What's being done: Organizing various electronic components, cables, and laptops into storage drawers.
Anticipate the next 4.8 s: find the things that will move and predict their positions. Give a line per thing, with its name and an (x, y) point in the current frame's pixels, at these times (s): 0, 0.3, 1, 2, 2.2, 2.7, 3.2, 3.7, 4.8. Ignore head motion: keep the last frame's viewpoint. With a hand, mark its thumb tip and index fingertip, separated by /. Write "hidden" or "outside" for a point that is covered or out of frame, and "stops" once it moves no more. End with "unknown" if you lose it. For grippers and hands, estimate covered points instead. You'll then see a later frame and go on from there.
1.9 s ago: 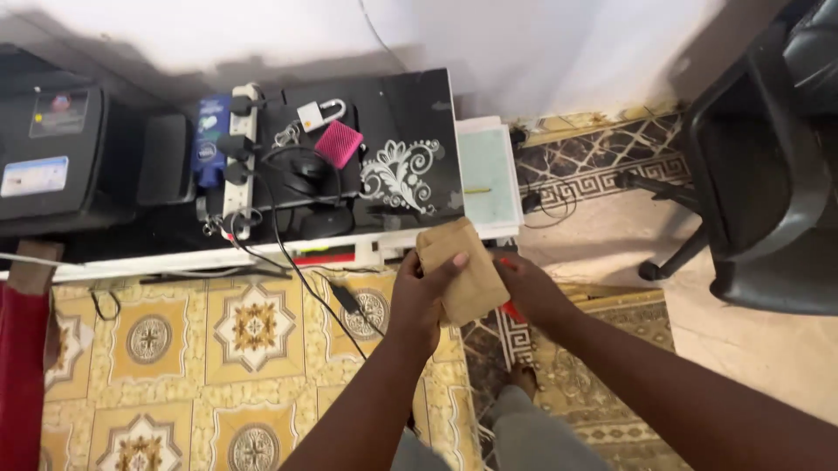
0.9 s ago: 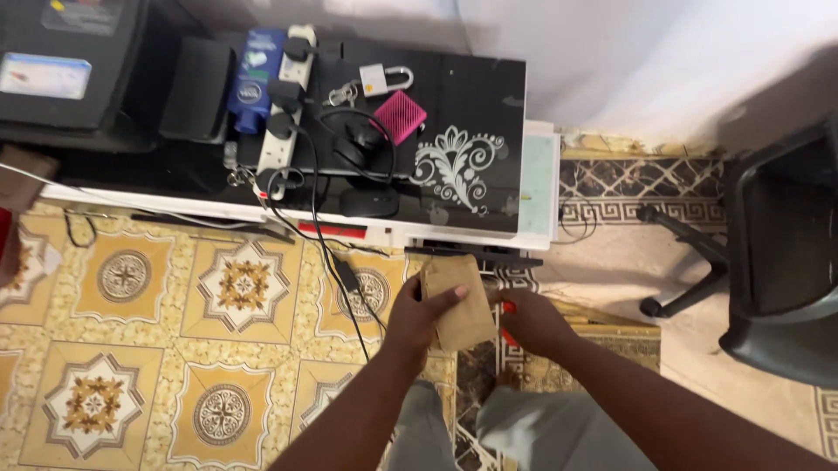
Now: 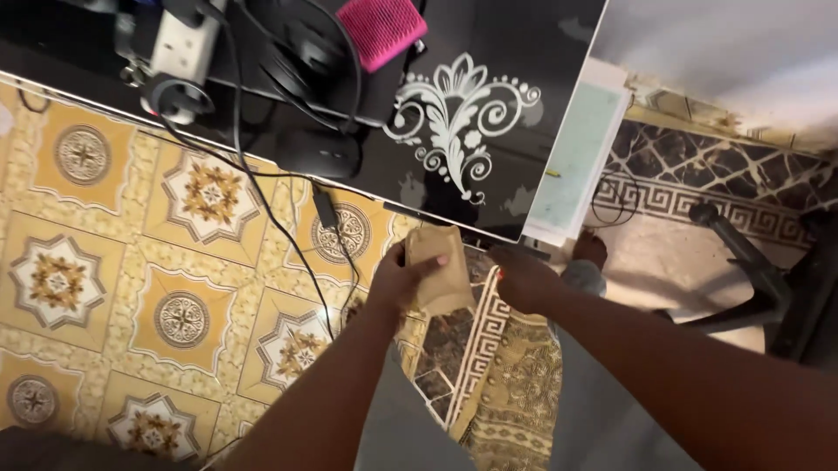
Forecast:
brown paper envelope: (440, 270) (443, 242) (438, 226) (439, 239) (444, 236) (467, 253) (479, 265) (493, 278) (493, 278)
red-orange cloth: (499, 275) (493, 240) (511, 266) (471, 258) (476, 250) (469, 255) (461, 260) (375, 220) (371, 189)
white drawer with black front: (465, 232) (466, 210) (474, 223) (469, 255) stops
black headphones: (304, 52) (304, 52) (304, 52) (304, 52) (304, 52) (304, 52) (304, 52) (304, 52) (307, 129)
left hand: (442, 260)/(426, 241) (449, 235)/(432, 215) (441, 220)/(428, 207) (443, 238)/(435, 220) (453, 245)/(434, 224) (455, 266)/(456, 247) (441, 227)/(456, 233) (332, 173)/(339, 175) (291, 168)/(335, 168)
right hand: (504, 282)/(492, 252) (500, 247)/(486, 219) (506, 249)/(485, 222) (445, 256)/(441, 213) (454, 248)/(441, 206) (479, 261)/(447, 227) (446, 234)/(443, 232) (356, 124)/(388, 98) (347, 152)/(342, 109)

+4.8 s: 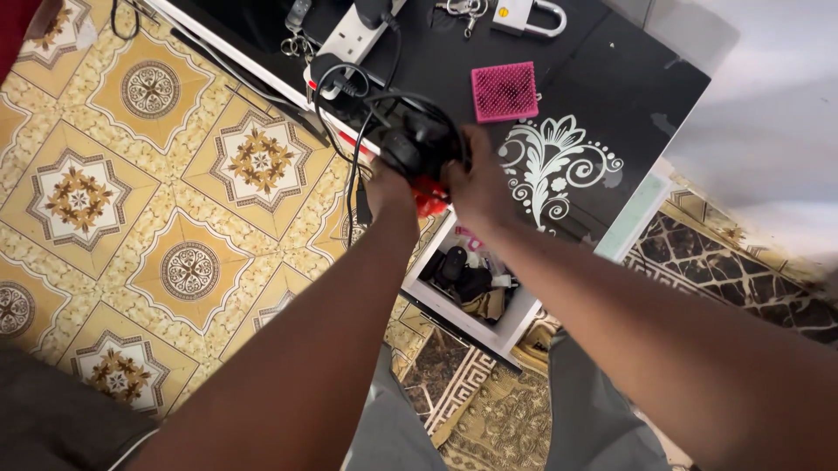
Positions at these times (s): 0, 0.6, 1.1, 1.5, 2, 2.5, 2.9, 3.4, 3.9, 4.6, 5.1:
red-orange cloth: (429, 199) (434, 309) (432, 326) (434, 292) (431, 285) (447, 256) (464, 178) (451, 172) (448, 166) (417, 247) (429, 285)
black headphones: (419, 133) (425, 248) (445, 271) (447, 252) (443, 249) (469, 280) stops
black computer mouse: (399, 154) (410, 262) hidden hidden hidden hidden hidden hidden hidden hidden hidden
pink square brush: (504, 92) (504, 92) (504, 92) (504, 92) (504, 92) (504, 92) (501, 126) (483, 129) (479, 124) (461, 221) (456, 262)
silver padlock with keys: (525, 14) (525, 14) (525, 14) (525, 14) (525, 14) (525, 14) (525, 14) (525, 14) (552, 74) (502, 221) (480, 257)
left hand: (374, 155)/(404, 169) (380, 260)/(400, 281) (440, 294)/(421, 280) (442, 279)/(440, 277) (432, 270)/(436, 263) (438, 221)/(450, 219) (461, 156)/(476, 136) (464, 110)/(462, 135) (440, 98)/(458, 112) (427, 190)/(444, 204) (456, 258)/(449, 259)
right hand: (452, 165)/(460, 131) (437, 272)/(449, 248) (470, 291)/(479, 270) (464, 268)/(468, 252) (451, 269)/(456, 276) (477, 213)/(487, 170) (522, 166)/(500, 89) (515, 156)/(518, 89) (534, 121)/(553, 106) (517, 189)/(491, 193) (470, 256)/(468, 252)

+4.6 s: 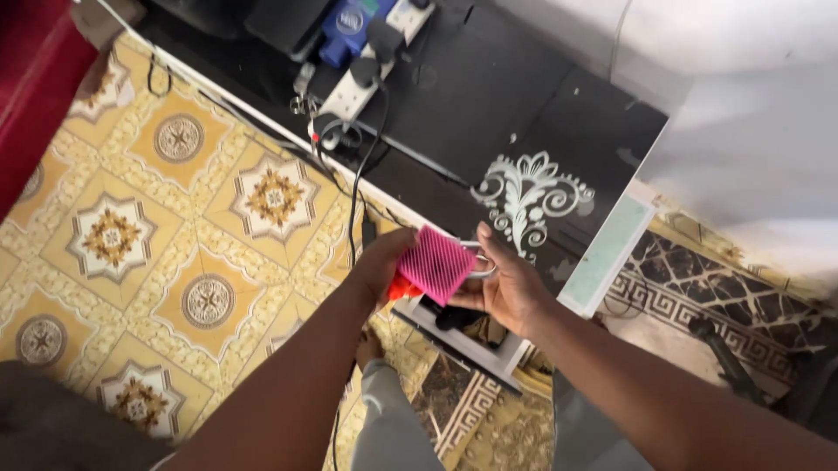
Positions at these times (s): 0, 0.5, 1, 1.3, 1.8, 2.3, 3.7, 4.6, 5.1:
red-orange cloth: (402, 288) (428, 318) (446, 291) (446, 299) (444, 312) (348, 234) (258, 158) hidden hidden
pink square brush: (436, 264) (449, 295) (461, 282) (464, 284) (448, 294) stops
silver padlock with keys: (479, 260) (470, 288) (479, 280) (480, 276) hidden hidden hidden hidden hidden
bunch of keys: (304, 101) (304, 101) (304, 101) (304, 101) (304, 101) (304, 101) (230, 128) hidden hidden
blue Nivea lotion bottle: (351, 24) (351, 24) (351, 24) (351, 24) (351, 24) (351, 24) (351, 24) (357, 5) (322, 59)
left hand: (409, 235)/(425, 247) (453, 290)/(446, 292) (460, 275)/(460, 268) (463, 287)/(457, 267) (458, 289)/(455, 297) (340, 187)/(340, 188) (230, 115)/(241, 118) (338, 72)/(314, 71) (303, 103)/(285, 107)
right hand: (488, 231)/(469, 234) (463, 289)/(462, 284) (471, 277)/(471, 273) (475, 276)/(479, 271) (473, 318)/(470, 312) (343, 205)/(343, 200) (236, 144)/(229, 127) (309, 142)/(326, 118) (317, 58)/(317, 82)

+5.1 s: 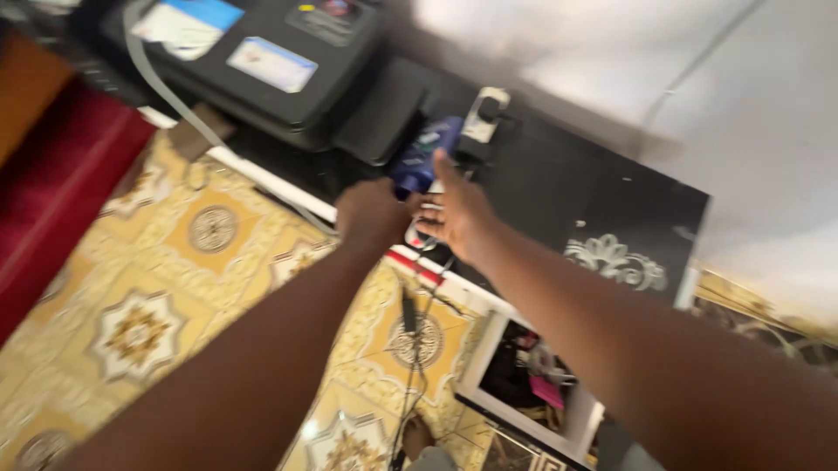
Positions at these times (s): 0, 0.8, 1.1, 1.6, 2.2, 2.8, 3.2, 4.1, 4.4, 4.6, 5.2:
red-orange cloth: hidden (405, 438) (477, 453) (479, 393) (470, 388) (499, 388) (467, 371) hidden hidden hidden (312, 265)
blue Nivea lotion bottle: (426, 156) (436, 408) (498, 424) (483, 370) (473, 357) (499, 364) hidden hidden hidden hidden hidden
left hand: (419, 198)/(394, 202) (402, 360)/(415, 360) (472, 395)/(472, 390) (474, 355)/(476, 359) (464, 369)/(454, 358) (481, 352)/(489, 354) (469, 363)/(469, 357) (275, 357)/(289, 370) (237, 309)/(251, 313) (236, 298)/(256, 296) (314, 212)/(321, 217)
right hand: (435, 157)/(423, 177) (472, 447)/(446, 400) (517, 448)/(514, 412) (504, 411)/(507, 362) (495, 390)/(495, 358) (501, 380)/(488, 390) (477, 359)/(467, 363) (307, 382)/(303, 386) (269, 350)/(265, 356) (260, 328)/(254, 334) (329, 238)/(319, 244)

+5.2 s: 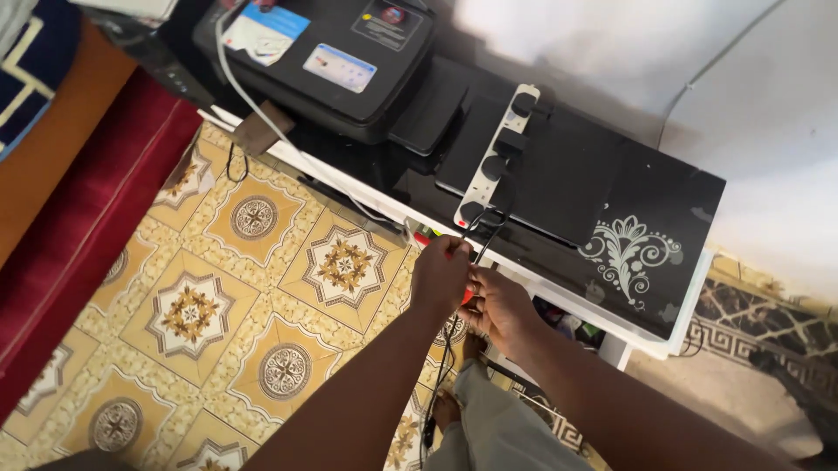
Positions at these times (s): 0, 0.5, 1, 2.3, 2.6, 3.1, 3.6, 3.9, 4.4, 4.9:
red-orange cloth: (466, 296) (456, 253) (449, 223) (445, 157) (442, 162) (421, 184) (419, 183) (417, 183) (417, 186) (408, 177)
white power strip with plugs: (499, 157) (502, 144) (489, 137) (458, 76) (457, 82) (443, 105) (451, 99) (454, 94) (455, 93) (452, 77)
black HP laptop: (540, 170) (540, 170) (540, 170) (540, 170) (540, 170) (481, 145) (480, 152) (482, 151) (483, 152) (476, 151)
left hand: (465, 247)/(467, 250) (480, 195)/(458, 193) (477, 198)/(440, 193) (476, 129)/(476, 146) (467, 137)/(468, 141) (442, 165)/(439, 166) (442, 161)/(443, 165) (439, 162)/(442, 166) (439, 163)/(439, 166) (431, 157)/(436, 160)
right hand: (475, 269)/(462, 274) (507, 221)/(496, 233) (501, 207)/(493, 219) (477, 142)/(486, 149) (476, 141)/(485, 147) (518, 168)/(544, 198) (522, 166)/(528, 200) (522, 161)/(528, 196) (528, 164)/(530, 197) (515, 174)/(518, 194)

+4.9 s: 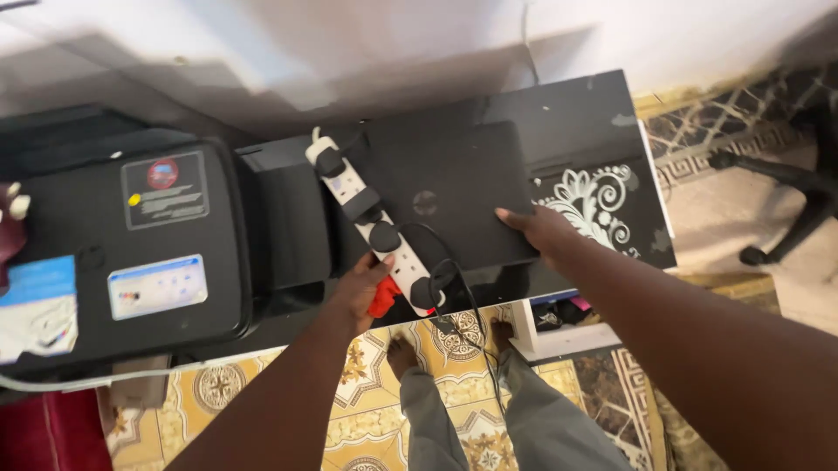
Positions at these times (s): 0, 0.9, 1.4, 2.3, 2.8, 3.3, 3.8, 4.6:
red-orange cloth: (382, 297) (381, 301) (359, 315) (301, 351) (273, 367) (281, 436) outside outside
white power strip with plugs: (372, 224) (362, 263) (331, 240) stops
black HP laptop: (427, 203) (563, 244) (460, 240) (459, 285) (449, 264) (443, 291) (407, 355) (407, 418)
left hand: (389, 257)/(393, 246) (382, 263)/(382, 255) (373, 261)/(381, 257) (341, 293)/(365, 297) (314, 318)/(330, 294) (318, 381)/(334, 347) outside outside
right hand: (499, 210)/(508, 217) (659, 316)/(633, 308) (582, 311)/(551, 313) (560, 337)/(539, 329) (537, 306)/(521, 303) (569, 353)/(541, 342) outside/(493, 462) outside

